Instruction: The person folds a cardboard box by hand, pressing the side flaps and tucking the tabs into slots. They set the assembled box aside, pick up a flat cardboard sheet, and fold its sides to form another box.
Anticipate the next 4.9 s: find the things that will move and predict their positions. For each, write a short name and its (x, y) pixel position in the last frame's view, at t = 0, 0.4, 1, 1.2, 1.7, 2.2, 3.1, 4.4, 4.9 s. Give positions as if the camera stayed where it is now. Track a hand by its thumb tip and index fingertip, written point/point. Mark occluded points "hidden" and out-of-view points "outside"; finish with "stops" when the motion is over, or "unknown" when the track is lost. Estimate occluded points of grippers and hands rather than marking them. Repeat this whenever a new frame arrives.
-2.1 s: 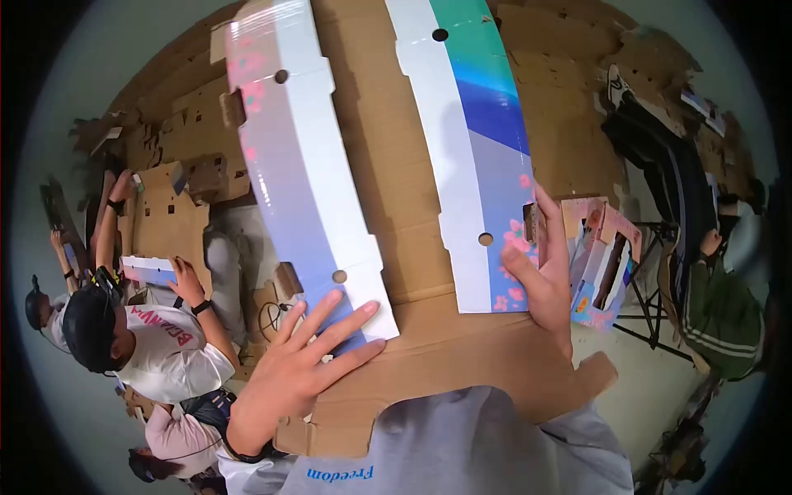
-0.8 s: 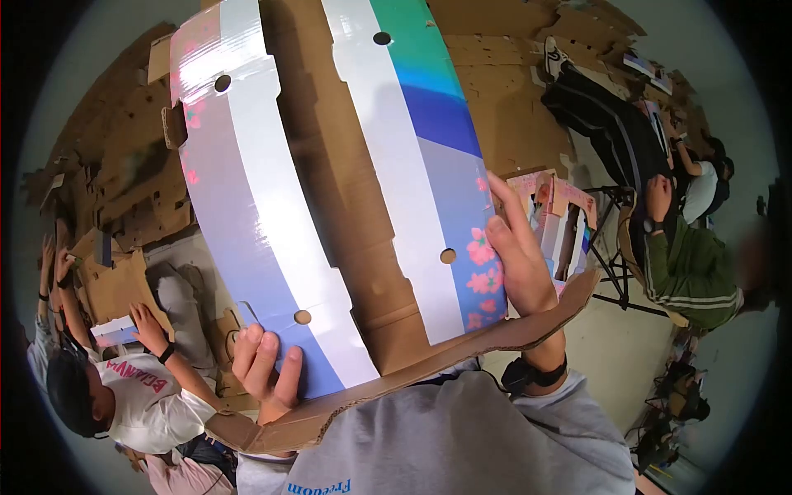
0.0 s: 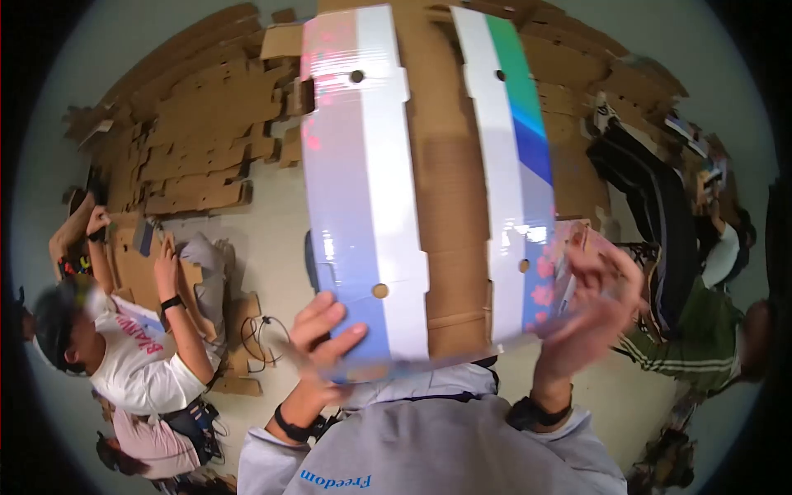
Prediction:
colorful printed cardboard peach box: (433, 204) (440, 199) (447, 233) (445, 227) (438, 210) (420, 204) (412, 204) (383, 272) (392, 231)
left hand: (358, 369)/(354, 327) (304, 341)/(283, 297) (337, 326)/(294, 263) (329, 317)/(292, 261) (352, 365)/(337, 273) (331, 310)/(341, 313) (335, 312)/(349, 294) (339, 204)/(309, 194) (236, 162)/(247, 155)
right hand: (625, 292)/(603, 241) (578, 291)/(557, 247) (564, 330)/(559, 293) (567, 320)/(560, 291) (549, 284)/(564, 261) (539, 273)/(550, 249) (498, 313)/(506, 271) (452, 217)/(475, 176) (548, 141)/(541, 132)

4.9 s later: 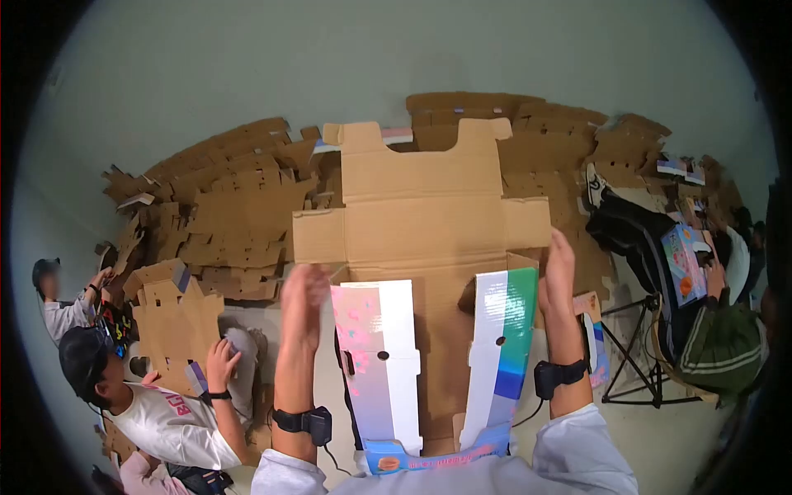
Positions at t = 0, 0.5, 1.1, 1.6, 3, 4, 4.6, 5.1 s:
colorful printed cardboard peach box: (433, 322) (437, 312) (441, 325) (443, 333) (456, 356) (451, 366) (436, 369) (435, 371)
left hand: (309, 268)/(317, 264) (335, 229)/(341, 203) (295, 237)/(341, 261) (372, 303)/(397, 283) (360, 353)/(364, 324) (389, 356)/(389, 332) (387, 390)/(382, 346) (413, 396)/(398, 345)
right hand: (545, 234)/(539, 227) (513, 236)/(508, 202) (534, 228)/(518, 242) (533, 269)/(521, 271) (553, 312)/(554, 284) (399, 376)/(378, 372) (397, 383)/(387, 380) (412, 379)/(401, 379)

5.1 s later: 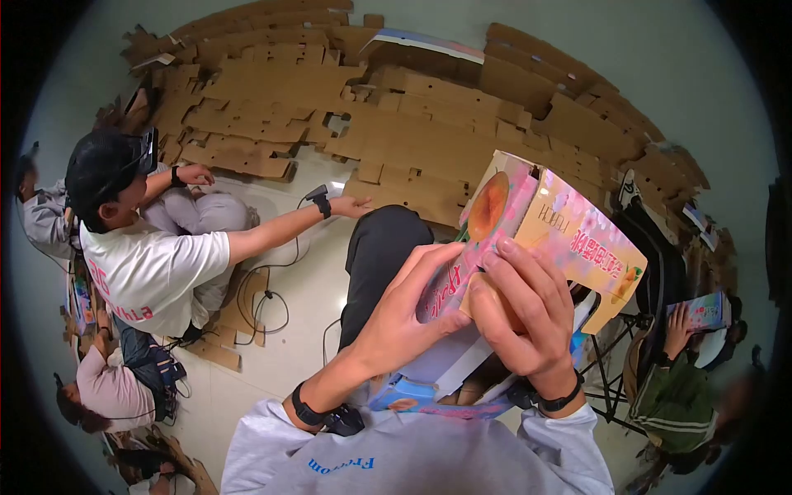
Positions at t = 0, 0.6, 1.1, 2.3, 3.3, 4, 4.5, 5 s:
colorful printed cardboard peach box: (514, 291) (520, 295) (514, 291) (543, 323) (563, 327) (575, 345) (590, 346) (590, 346)
left hand: (472, 316)/(462, 249) (457, 298)/(455, 241) (439, 284)/(426, 242) (416, 277)/(427, 266) (373, 256)/(374, 253) (378, 256)/(380, 249) (352, 232)/(355, 230) (373, 208)/(367, 195)
right hand: (485, 293)/(479, 289) (464, 301)/(463, 271) (545, 312)/(556, 286) (595, 336)/(575, 322) (535, 332)/(531, 325) (545, 340)/(560, 346) (588, 287)/(594, 270) (568, 271)/(588, 257)

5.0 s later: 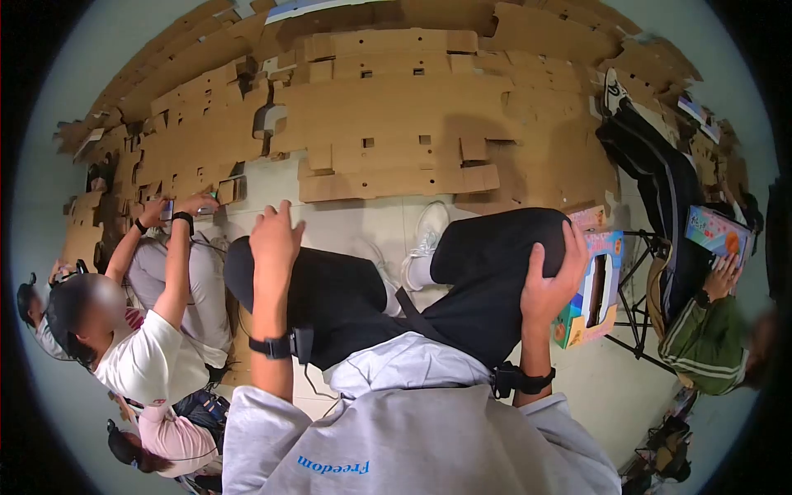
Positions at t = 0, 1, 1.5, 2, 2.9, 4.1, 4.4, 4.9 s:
colorful printed cardboard peach box: (394, 119) (388, 110) (388, 93) (479, 194) (489, 186) (339, 314) (354, 230) (364, 179)
left hand: (296, 224)/(286, 213) (332, 189)/(332, 175) (357, 190)/(341, 159) (495, 281)/(488, 267) (352, 224)/(305, 170) (334, 389)/(333, 367) (368, 354)/(370, 324) (349, 314)/(355, 293)
right hand: (541, 245)/(566, 223) (564, 249)/(582, 231) (552, 233)/(561, 221) (397, 293)/(395, 256) (546, 264)/(560, 257) (471, 376)/(464, 362) (498, 346)/(498, 335) (552, 273)/(597, 238)

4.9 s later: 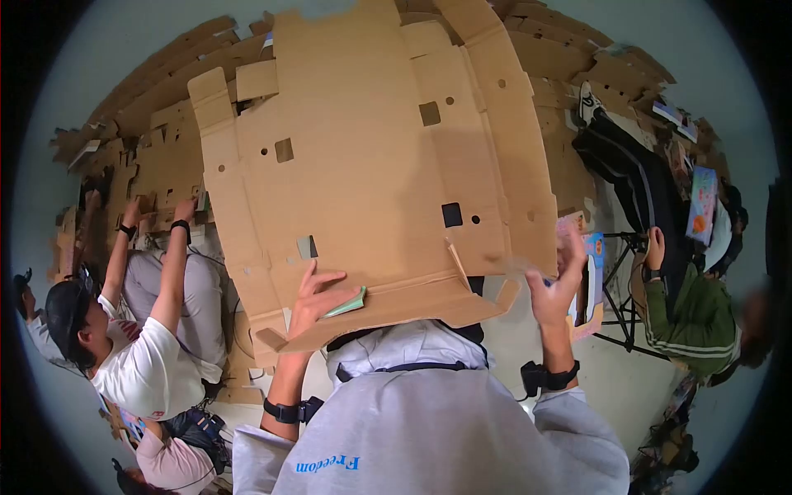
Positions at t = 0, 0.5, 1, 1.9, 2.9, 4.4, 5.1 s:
colorful printed cardboard peach box: (369, 186) (408, 187) (402, 195) (413, 216) (419, 195) (425, 196) (404, 237)
left hand: (354, 310)/(359, 290) (361, 302)/(375, 282) (273, 296)/(272, 278) (403, 336)/(397, 321) (344, 279)/(323, 244) (351, 263)/(346, 252) (396, 326)/(394, 324)
right hand: (532, 260)/(568, 226) (479, 289)/(479, 294) (484, 265)/(522, 216) (467, 282)/(489, 226) (510, 240)/(499, 225) (505, 248)/(510, 225) (430, 300)/(438, 294)

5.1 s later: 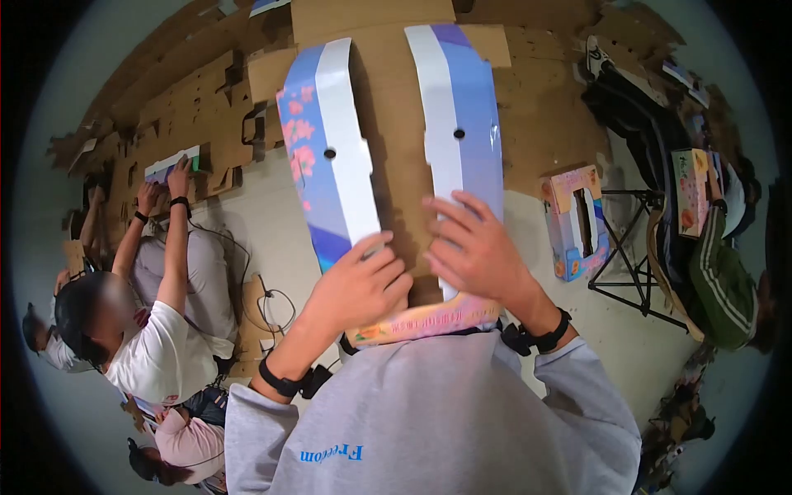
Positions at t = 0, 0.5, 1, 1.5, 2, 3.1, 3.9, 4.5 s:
colorful printed cardboard peach box: (398, 186) (398, 173) (406, 179) (412, 168) (410, 165) (408, 207) stops
left hand: (396, 286)/(394, 282) (383, 230)/(395, 206) (372, 107)/(341, 72) (256, 87)/(257, 85) (304, 44)/(311, 30) (305, 114)/(322, 85) (295, 107)/(294, 77) (290, 124)/(291, 105)
right hand: (431, 255)/(440, 247) (437, 216)/(449, 207) (430, 85)/(438, 65) (534, 49)/(537, 48) (483, 18)/(485, 19) (497, 92)/(496, 89) (495, 87)/(508, 117) (487, 76)/(507, 105)

